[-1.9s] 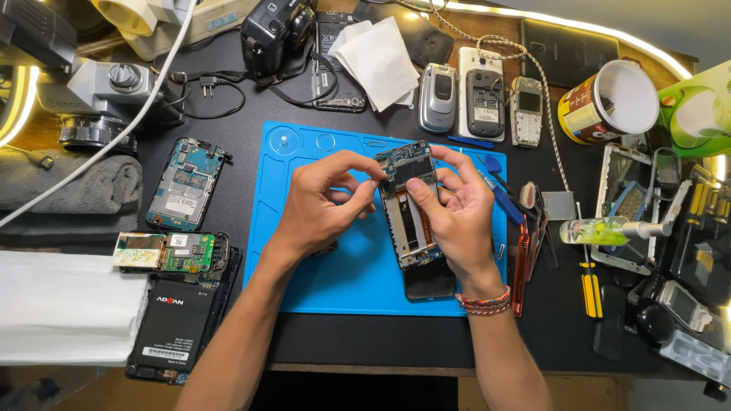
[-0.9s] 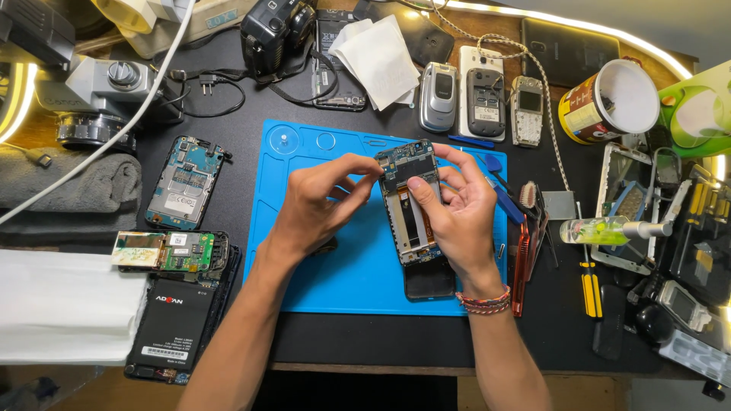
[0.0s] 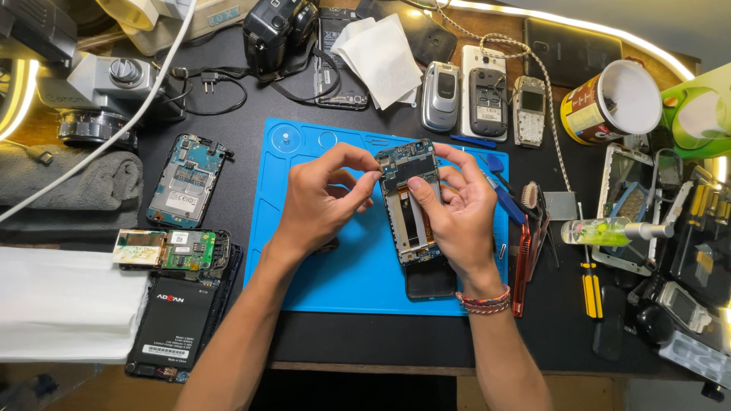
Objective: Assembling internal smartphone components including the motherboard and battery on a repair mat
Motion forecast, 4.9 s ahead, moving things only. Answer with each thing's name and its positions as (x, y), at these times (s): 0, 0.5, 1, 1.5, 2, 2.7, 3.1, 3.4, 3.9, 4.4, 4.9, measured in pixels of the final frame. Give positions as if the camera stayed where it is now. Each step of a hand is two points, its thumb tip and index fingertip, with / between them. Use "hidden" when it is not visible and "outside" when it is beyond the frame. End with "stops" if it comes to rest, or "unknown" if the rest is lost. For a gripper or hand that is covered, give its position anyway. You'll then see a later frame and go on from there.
opened smartphone chassis with motherboard: (413, 202) (401, 212) (400, 202) (379, 171) (386, 157) (384, 173) (369, 218) stops
small black loudspeaker module: (328, 244) (328, 244) (328, 244) (328, 244) (328, 244) (328, 244) (328, 244) (328, 244) (315, 248) (339, 245) (375, 271)
left hand: (375, 174)/(377, 169) (366, 183)/(365, 161) (391, 205)/(374, 145) (367, 170)/(339, 110) (379, 189)/(356, 123) (372, 197)/(360, 136) (354, 240)/(346, 204) (318, 248)/(321, 226) (293, 265)/(285, 261) (312, 266)/(308, 266) (356, 279)/(354, 280)
right hand: (412, 178)/(431, 147) (397, 191)/(414, 154) (410, 178)/(427, 143) (389, 210)/(402, 148) (396, 200)/(412, 141) (393, 202)/(423, 140) (384, 235)/(398, 183) (384, 245)/(387, 210) (328, 279)/(328, 264) (352, 266)/(354, 256) (389, 284)/(394, 276)

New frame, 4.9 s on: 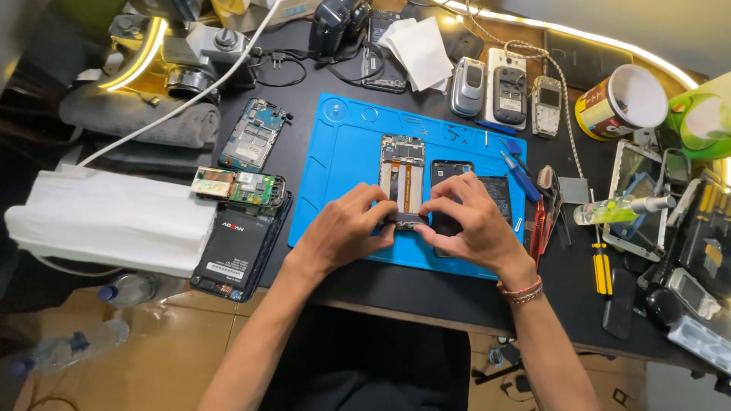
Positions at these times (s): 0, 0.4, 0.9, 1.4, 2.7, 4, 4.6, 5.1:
flat black phone battery: (496, 198) (496, 198) (496, 198) (496, 198) (503, 209) (404, 153) (411, 149) (403, 180)
left hand: (390, 219)/(389, 216) (386, 211)/(388, 204) (386, 206)/(390, 205) (391, 207)/(387, 211) (493, 232)/(515, 182) (388, 150)/(417, 121) (410, 173)/(393, 108) (393, 208)/(406, 149)
right hand: (420, 223)/(424, 215) (418, 217)/(416, 206) (418, 213)/(417, 207) (419, 207)/(419, 209) (517, 227)/(530, 193) (428, 177)/(451, 138) (440, 172)/(456, 145) (413, 204)/(429, 161)

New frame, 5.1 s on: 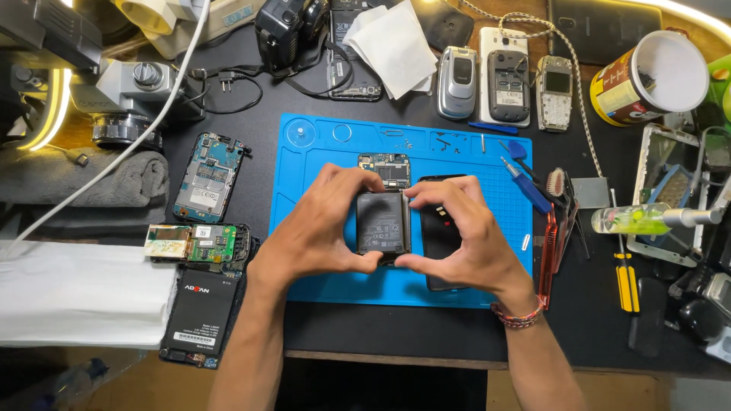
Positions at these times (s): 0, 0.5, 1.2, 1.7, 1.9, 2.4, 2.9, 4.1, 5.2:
left hand: (373, 258)/(380, 189) (377, 256)/(387, 196) (376, 249)/(384, 207) (366, 221)/(371, 190) (366, 219)/(366, 200) (380, 213)/(372, 208) (382, 205)/(375, 207) (379, 207)/(377, 202) (382, 202)/(392, 190)
right hand: (394, 257)/(408, 205) (398, 253)/(416, 220) (408, 245)/(408, 215) (408, 230)/(399, 213) (402, 228)/(400, 218) (402, 230)/(407, 192) (400, 232)/(401, 187) (394, 230)/(402, 181) (396, 229)/(405, 194)

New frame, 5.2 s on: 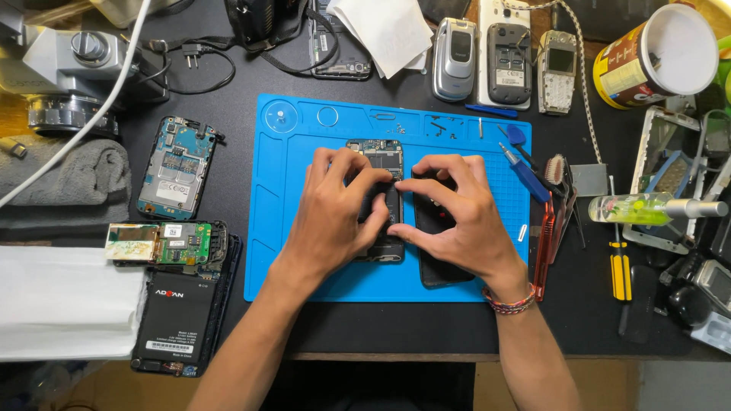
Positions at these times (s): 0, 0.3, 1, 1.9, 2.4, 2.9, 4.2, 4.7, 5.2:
left hand: (374, 195)/(385, 181) (373, 191)/(383, 179) (373, 187)/(385, 184) (364, 185)/(378, 180) (364, 186)/(377, 180) (341, 178)/(360, 160) (330, 181)/(354, 168) (380, 205)/(407, 198) (400, 207)/(418, 202)
right hand: (389, 225)/(400, 186) (391, 225)/(399, 184) (388, 224)/(397, 179) (388, 225)/(394, 175) (388, 220)/(396, 175) (384, 211)/(394, 179) (436, 185)/(432, 161) (447, 212)/(449, 199) (440, 204)/(437, 206)

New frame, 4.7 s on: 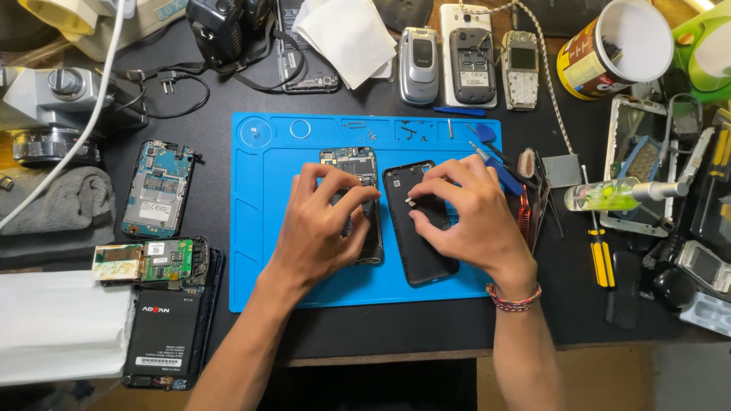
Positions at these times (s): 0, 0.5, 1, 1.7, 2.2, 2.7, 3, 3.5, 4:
tiny phone camera module: (411, 202) (396, 202) (385, 207) (379, 212) (382, 213) (379, 198) (364, 157) (351, 147) (351, 148)
left hand: (350, 208)/(375, 200) (367, 208)/(382, 202) (375, 211)/(377, 216) (373, 210)/(373, 219) (375, 210)/(374, 218) (364, 207)/(371, 207) (321, 154)/(343, 147) (316, 144)/(336, 136) (322, 153)/(343, 148)
right hand: (416, 210)/(416, 198) (405, 203)/(402, 205) (398, 199)/(386, 208) (385, 218)/(379, 207) (386, 202)/(380, 201) (383, 197)/(378, 188) (376, 164)/(370, 155) (359, 146)/(357, 144) (363, 150)/(357, 146)

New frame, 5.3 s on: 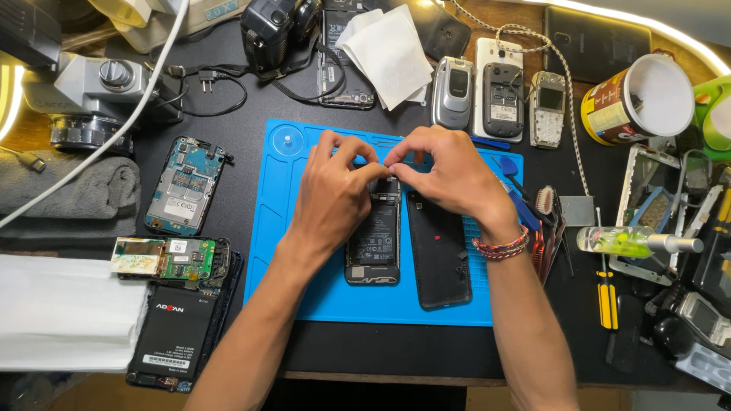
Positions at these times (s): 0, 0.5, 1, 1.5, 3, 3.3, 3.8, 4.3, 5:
right hand: (394, 168)/(391, 165) (395, 168)/(393, 165) (398, 173)/(393, 159) (396, 174)/(391, 155) (399, 176)/(388, 154) (404, 172)/(388, 154) (414, 164)/(393, 148) (419, 162)/(398, 150) (420, 162)/(398, 151)

